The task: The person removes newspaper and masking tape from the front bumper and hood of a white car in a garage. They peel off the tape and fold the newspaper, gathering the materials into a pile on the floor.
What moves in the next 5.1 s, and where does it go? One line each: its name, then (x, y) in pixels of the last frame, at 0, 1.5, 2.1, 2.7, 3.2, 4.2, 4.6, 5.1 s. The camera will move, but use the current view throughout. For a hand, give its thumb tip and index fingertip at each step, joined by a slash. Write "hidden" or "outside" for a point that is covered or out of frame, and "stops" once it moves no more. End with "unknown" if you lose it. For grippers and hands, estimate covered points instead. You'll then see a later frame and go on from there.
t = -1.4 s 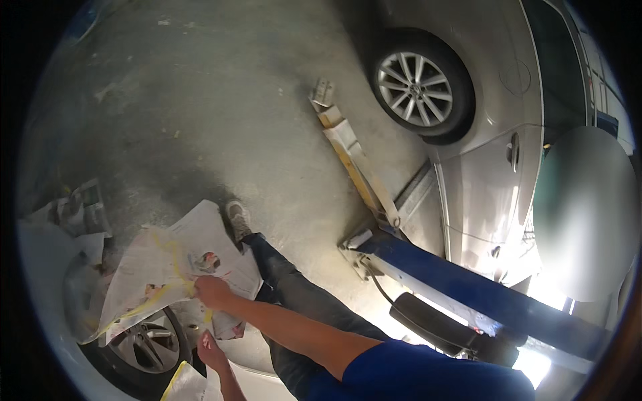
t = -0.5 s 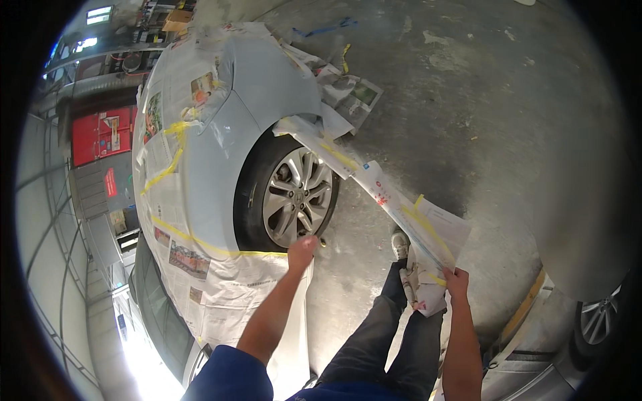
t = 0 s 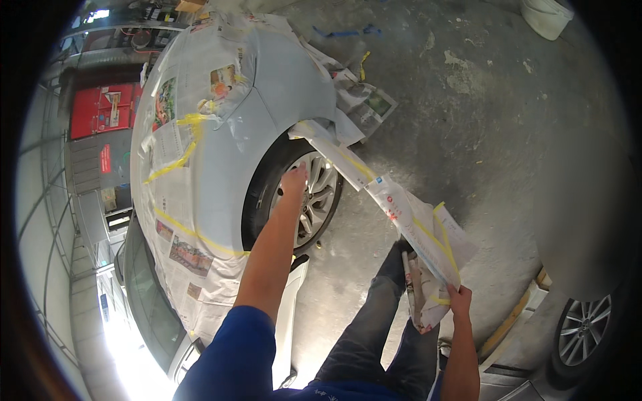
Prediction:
long newspaper strip with yellow tape: (401, 213) (510, 140) (510, 63) (446, 6) outside outside stops
left hand: (302, 164)/(306, 177) (503, 183)/(502, 190) (537, 76)/(544, 86) outside outside (390, 148)/(392, 151) (357, 157)/(357, 157) (351, 153)/(348, 142)
right hand: (448, 287)/(448, 289) (589, 149)/(586, 153) (575, 102)/(563, 97) outside outside outside outside/(346, 1) outside/(357, 1)

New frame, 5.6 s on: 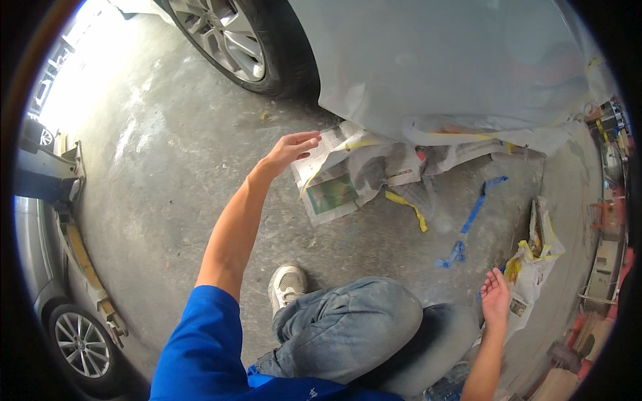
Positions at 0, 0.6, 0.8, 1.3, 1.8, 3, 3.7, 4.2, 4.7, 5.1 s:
crumpled newspaper with green photo: (351, 168) (365, 165) (372, 167) (418, 193) (484, 250) (573, 313) stops
large newspaper sheet with red masthead and yellow picture: (566, 114) (566, 114) (566, 114) (566, 114) (566, 114) (566, 114) (558, 92) (561, 100) (548, 110) (534, 207)
left hand: (314, 138)/(317, 134) (369, 167)/(368, 155) (373, 164)/(369, 148) (420, 235)/(423, 228) (489, 286)/(489, 276) (561, 183)/(557, 173) unknown
right hand: (499, 275)/(495, 270) (489, 290)/(485, 286) (486, 298)/(482, 294) (479, 312)/(475, 307) (477, 327)/(474, 323) (464, 311)/(462, 305) (455, 316)/(452, 311) (446, 313)/(443, 311) (450, 322)/(448, 321) (458, 329)/(456, 327)

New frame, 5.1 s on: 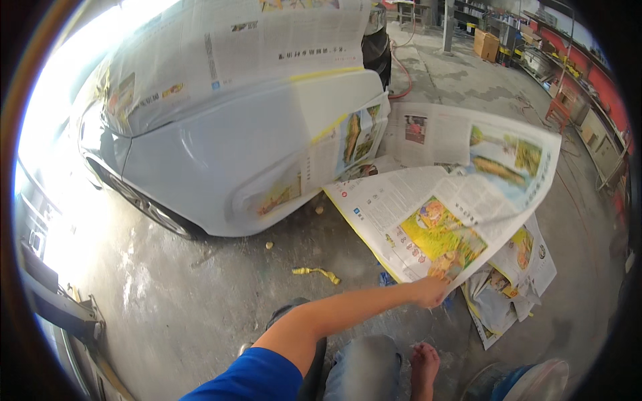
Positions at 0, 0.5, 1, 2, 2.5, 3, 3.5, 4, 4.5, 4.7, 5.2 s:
large newspaper sheet with red masthead and yellow picture: (441, 190) (419, 233) (401, 252) (403, 262) (412, 247) (504, 194) (519, 219) (498, 185) stops
taped newspaper sheet with landscape photos: (321, 160) (321, 160) (321, 160) (321, 160) (321, 160) (321, 160) (321, 160) (321, 160) (342, 145) (362, 129) (356, 109)
left hand: (432, 306)/(431, 304) (405, 353)/(407, 349) (413, 365)/(411, 363) (394, 239)/(397, 242) (364, 236)/(363, 236) (407, 300)/(403, 276) (462, 280)/(469, 264) (409, 287)/(402, 261) (369, 308)/(354, 291) (367, 288)/(355, 274) (365, 241)/(366, 258)
right hand: (426, 347)/(423, 347) (423, 319)/(428, 310) (390, 326)/(409, 308) (471, 333)/(467, 330) (438, 265)/(437, 260) (573, 202)/(570, 202) (556, 305)/(550, 302) (406, 186)/(407, 189) (375, 189)/(375, 194) (382, 202)/(382, 208) (395, 229)/(390, 232)

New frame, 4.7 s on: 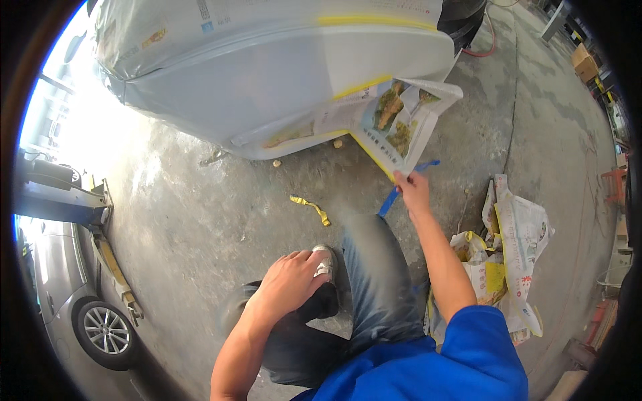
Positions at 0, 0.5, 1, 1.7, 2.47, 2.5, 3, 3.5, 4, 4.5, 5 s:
taped newspaper sheet with landscape photos: (386, 120) (346, 166) (340, 175) (267, 214) (187, 220) (181, 232) (137, 270) (122, 295) (166, 273) (252, 285) (399, 242)
left hand: (326, 276)/(324, 255) (349, 225)/(349, 231) (345, 203)/(352, 210) (349, 209)/(358, 218) (360, 218)/(365, 231) (358, 220)/(363, 232) (370, 226)/(375, 232) (368, 258)/(369, 261) (401, 298)/(393, 305) (453, 327)/(447, 328) (468, 331)/(466, 333)
right hand: (396, 173)/(395, 178) (384, 228)/(378, 226) (419, 182)/(405, 171) (454, 73)/(449, 79) (382, 99)/(394, 102) (379, 106)/(390, 108) (371, 211)/(375, 211) (367, 240)/(377, 242) (373, 255)/(382, 257) (424, 278)/(426, 274) (532, 242)/(523, 232)

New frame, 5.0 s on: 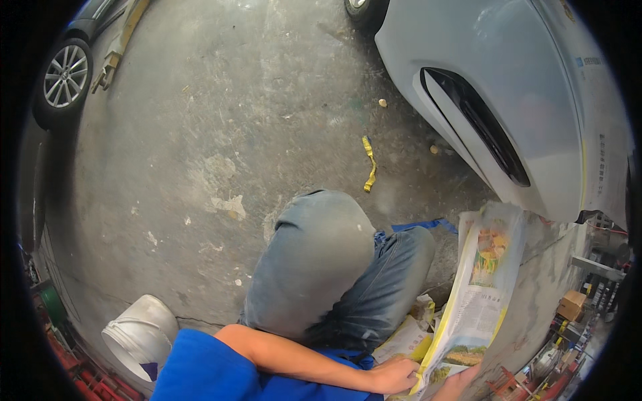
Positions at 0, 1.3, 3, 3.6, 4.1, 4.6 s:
left hand: (415, 380)/(408, 379) (393, 242)/(398, 228) unknown
right hand: (478, 356)/(475, 345) (442, 398)/outside (379, 253)/(388, 230) (375, 257)/(384, 233) (378, 240)/(389, 225) (392, 218)/(394, 212)

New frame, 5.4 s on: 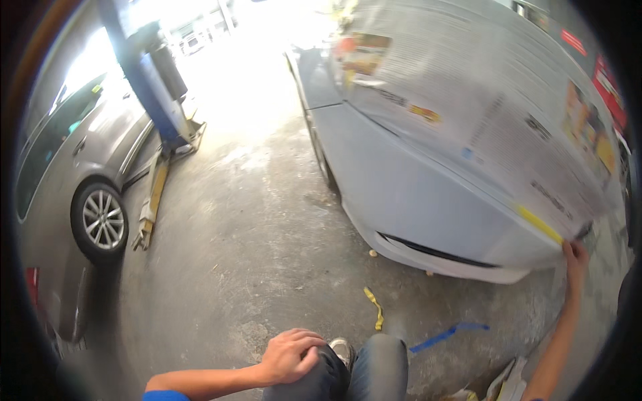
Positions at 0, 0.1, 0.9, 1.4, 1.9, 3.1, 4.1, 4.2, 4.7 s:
wide newspaper sheet with colorful advertisements: (487, 115) (474, 117) (456, 80) (482, 5) hidden hidden hidden hidden hidden
left hand: (315, 350)/(322, 345) (322, 347)/(327, 343) outside (486, 373)/(490, 374) (499, 212)/(534, 199) (398, 115)/(411, 108) outside (330, 39)/(362, 46) (345, 90)/(354, 95)
right hand: (567, 244)/(568, 246) (565, 243)/(566, 245) (545, 275)/(544, 279) (571, 274)/(563, 283) unknown

